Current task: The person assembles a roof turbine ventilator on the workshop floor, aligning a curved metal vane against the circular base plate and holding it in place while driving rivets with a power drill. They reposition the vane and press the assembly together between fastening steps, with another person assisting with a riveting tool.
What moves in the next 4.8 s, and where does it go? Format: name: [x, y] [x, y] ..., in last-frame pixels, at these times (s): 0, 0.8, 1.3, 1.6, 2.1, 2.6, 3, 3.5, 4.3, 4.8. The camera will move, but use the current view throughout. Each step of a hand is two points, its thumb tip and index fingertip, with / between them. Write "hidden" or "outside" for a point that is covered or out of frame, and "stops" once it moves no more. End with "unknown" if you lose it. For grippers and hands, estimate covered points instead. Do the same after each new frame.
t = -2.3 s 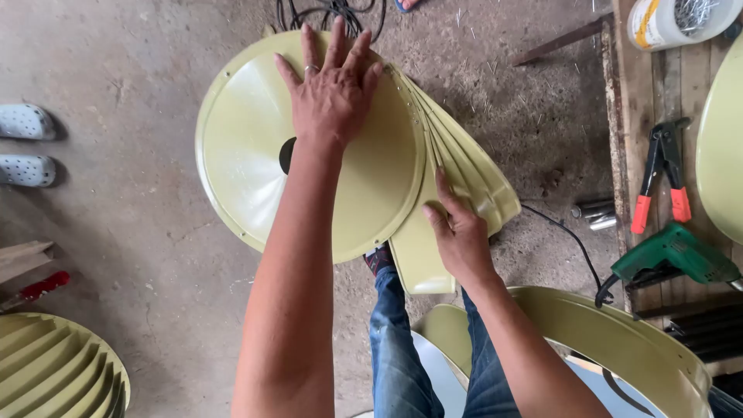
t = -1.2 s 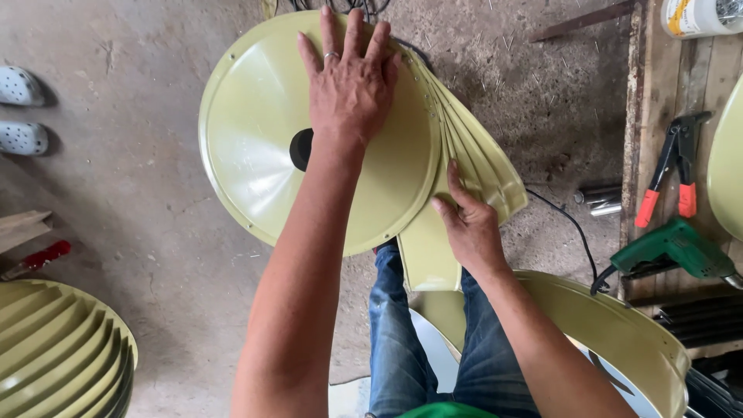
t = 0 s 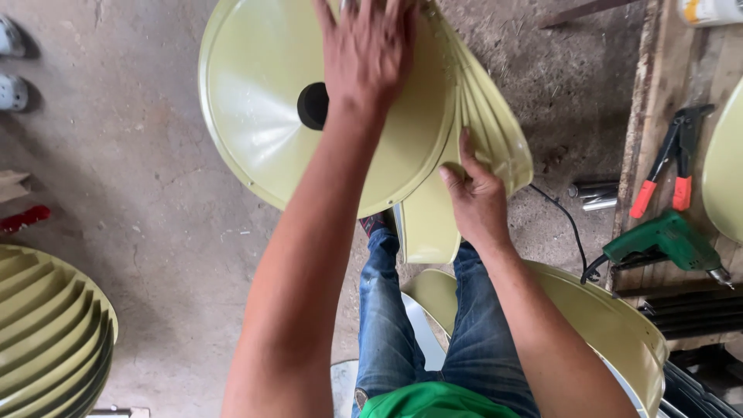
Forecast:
round pale green ventilator plate with attached vanes: hidden [332, 84] [302, 93] [289, 95] [285, 92] [282, 98] [276, 96] [274, 98] [274, 94] [276, 92]
green power drill: [669, 238] [669, 238] [655, 267] [655, 269] [732, 266] outside [533, 166] [503, 161] [449, 135] [456, 125]
curved pale green metal vane: [430, 221] [442, 216] [423, 220] [414, 228] [422, 224] [418, 220] [408, 212] [402, 207] stops
right hand: [443, 172]/[463, 131] [581, 274]/[596, 257] [590, 254]/[599, 265] [609, 261]/[615, 270] [695, 329]/[699, 324] outside [561, 255]/[605, 143] [525, 237]/[557, 116] [446, 195]/[457, 82] [445, 185]/[461, 72]

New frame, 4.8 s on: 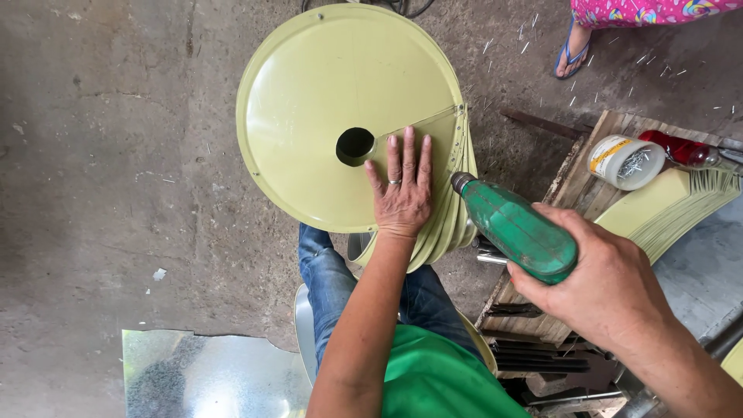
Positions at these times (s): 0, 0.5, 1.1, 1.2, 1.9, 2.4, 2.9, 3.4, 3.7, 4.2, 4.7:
round pale green ventilator plate with attached vanes: [352, 124] [351, 122] [352, 121] [352, 121] [351, 120] [350, 118] [351, 116] [352, 123] [349, 131] [384, 139] [393, 135]
green power drill: [518, 229] [497, 229] [495, 230] [493, 231] [491, 233] [489, 232] [480, 224] [556, 277] [622, 324] [547, 293] [581, 212]
curved pale green metal vane: [423, 244] [421, 243] [420, 245] [420, 245] [420, 246] [417, 244] [416, 240] [419, 246] [425, 254] [412, 252] [405, 241]
left hand: [422, 169]/[424, 135] [423, 167]/[424, 134] [422, 166]/[424, 133] [422, 166]/[424, 132] [423, 165]/[424, 132] [421, 165]/[423, 131] [421, 162]/[424, 129] [416, 166]/[421, 132] [411, 164]/[415, 133] [414, 157]/[415, 129] [417, 148]/[412, 117]
right hand: [512, 266]/[539, 208] [494, 267]/[520, 206] [494, 270]/[514, 203] [493, 277]/[514, 205] [495, 284]/[512, 206] [493, 281]/[510, 204] [487, 273]/[504, 200] [572, 330]/[605, 264] [667, 368]/[645, 324] [572, 333]/[597, 297] [574, 238]/[625, 225]

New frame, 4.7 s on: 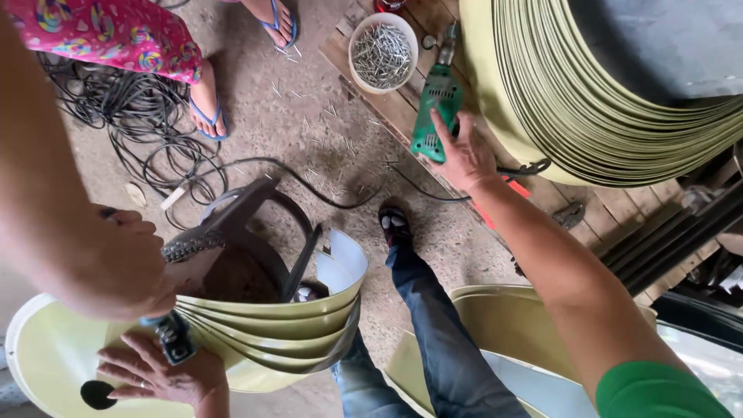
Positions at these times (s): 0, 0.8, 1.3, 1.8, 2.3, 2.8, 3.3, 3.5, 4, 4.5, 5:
round pale green ventilator plate with attached vanes: [110, 372] [203, 324] [119, 342] [90, 365] [73, 363] [66, 392] outside outside outside outside [46, 405]
curved pale green metal vane: [261, 376] [275, 358] [263, 356] [259, 360] [250, 373] [231, 402] outside outside outside outside [197, 382]
curved pale green metal vane: [493, 99] [493, 99] [584, 168] [599, 190] [427, 394] [475, 398] [360, 411] outside [193, 338] [173, 302] [178, 272]
left hand: [168, 328]/[123, 331] [156, 259]/[140, 249] [165, 306]/[120, 316] [165, 316]/[123, 314] [135, 309]/[91, 306] [146, 357]/[106, 349] outside outside outside outside outside/[145, 410]
right hand: [429, 164]/[435, 110] [614, 179]/[607, 178] [657, 193]/[643, 193] [673, 205]/[654, 198] [621, 251]/[605, 249] [567, 221]/[547, 225] [349, 293]/[368, 306] [267, 361]/[302, 359] [196, 338]/[214, 313] [140, 328]/[178, 291] [129, 292]/[149, 268]

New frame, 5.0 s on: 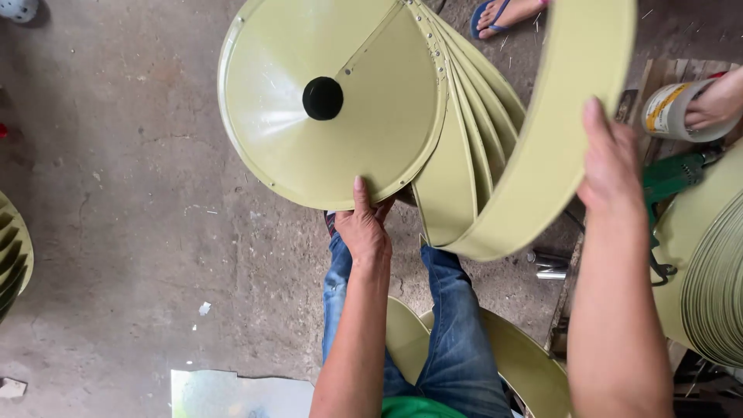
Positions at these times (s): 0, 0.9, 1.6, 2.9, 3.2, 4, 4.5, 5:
round pale green ventilator plate with attached vanes: [330, 95] [342, 98] [357, 92] [364, 88] [372, 99] [369, 101] [365, 100] hidden
curved pale green metal vane: [443, 200] [441, 193] [448, 178] [483, 147] [488, 152] [485, 150] [483, 150] hidden
curved pale green metal vane: [563, 122] [479, 229] [470, 242] [453, 219] [456, 219] [454, 223] [450, 227] [445, 222]
left hand: [356, 182]/[360, 176] [362, 180]/[363, 176] [373, 169]/[381, 169] [464, 12]/outside [456, 20]/[446, 12] [455, 25]/[443, 10] [453, 25]/[441, 12] unknown
right hand: [593, 103]/[568, 99] [478, 257]/[523, 221] [480, 262]/[515, 235] [466, 192]/[490, 160] [469, 196]/[491, 166] [468, 191]/[487, 164] [464, 191]/[484, 163] [460, 187]/[482, 160]

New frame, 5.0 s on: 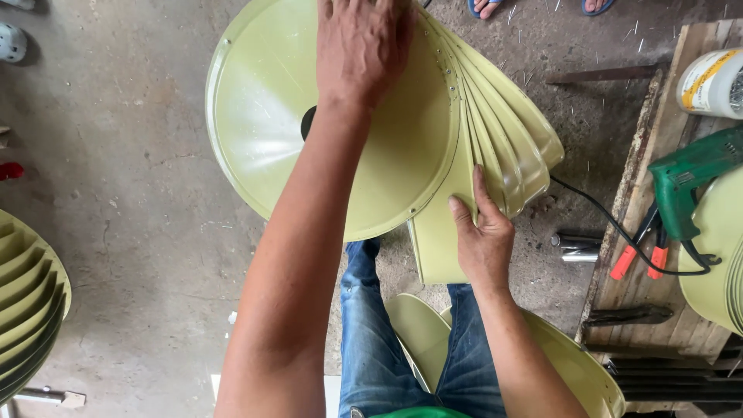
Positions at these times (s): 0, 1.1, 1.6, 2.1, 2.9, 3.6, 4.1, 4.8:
round pale green ventilator plate with attached vanes: hidden [334, 114] [329, 98] [317, 88] [299, 73] [291, 82] stops
green power drill: [690, 167] [690, 167] [690, 167] [703, 149] [707, 205] [452, 118] [492, 59] [569, 90]
curved pale green metal vane: hidden [469, 145] [481, 197] [479, 202] [463, 195] [448, 224] [451, 200] [445, 205]
curved pale green metal vane: [439, 244] [435, 244] [442, 209] [445, 215] [439, 214] [423, 229] [429, 221] [427, 217]
right hand: [453, 203]/[477, 170] [446, 191]/[471, 158] [495, 214]/[511, 191] [645, 204]/[719, 180] [679, 276]/[720, 249] [510, 172]/[503, 118] [507, 140]/[537, 51] [567, 145]/[608, 28]

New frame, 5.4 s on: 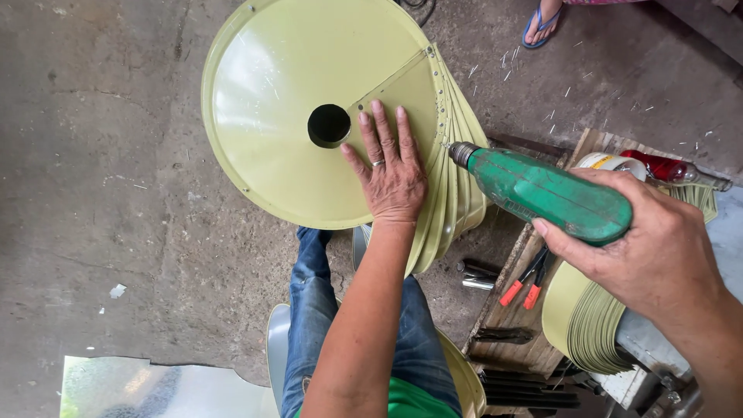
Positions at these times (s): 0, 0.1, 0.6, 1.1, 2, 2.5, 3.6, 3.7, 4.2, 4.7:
green power drill: [546, 195] [541, 195] [524, 189] [518, 183] [506, 179] [501, 180] [490, 180] stops
right hand: [543, 232]/[577, 178] [540, 234]/[574, 177] [515, 219]/[550, 172] [514, 212]/[547, 164] [501, 208]/[532, 159] [499, 208]/[528, 156] [495, 217]/[524, 164] [494, 218]/[522, 166] [495, 220]/[523, 165] [492, 216]/[513, 158]

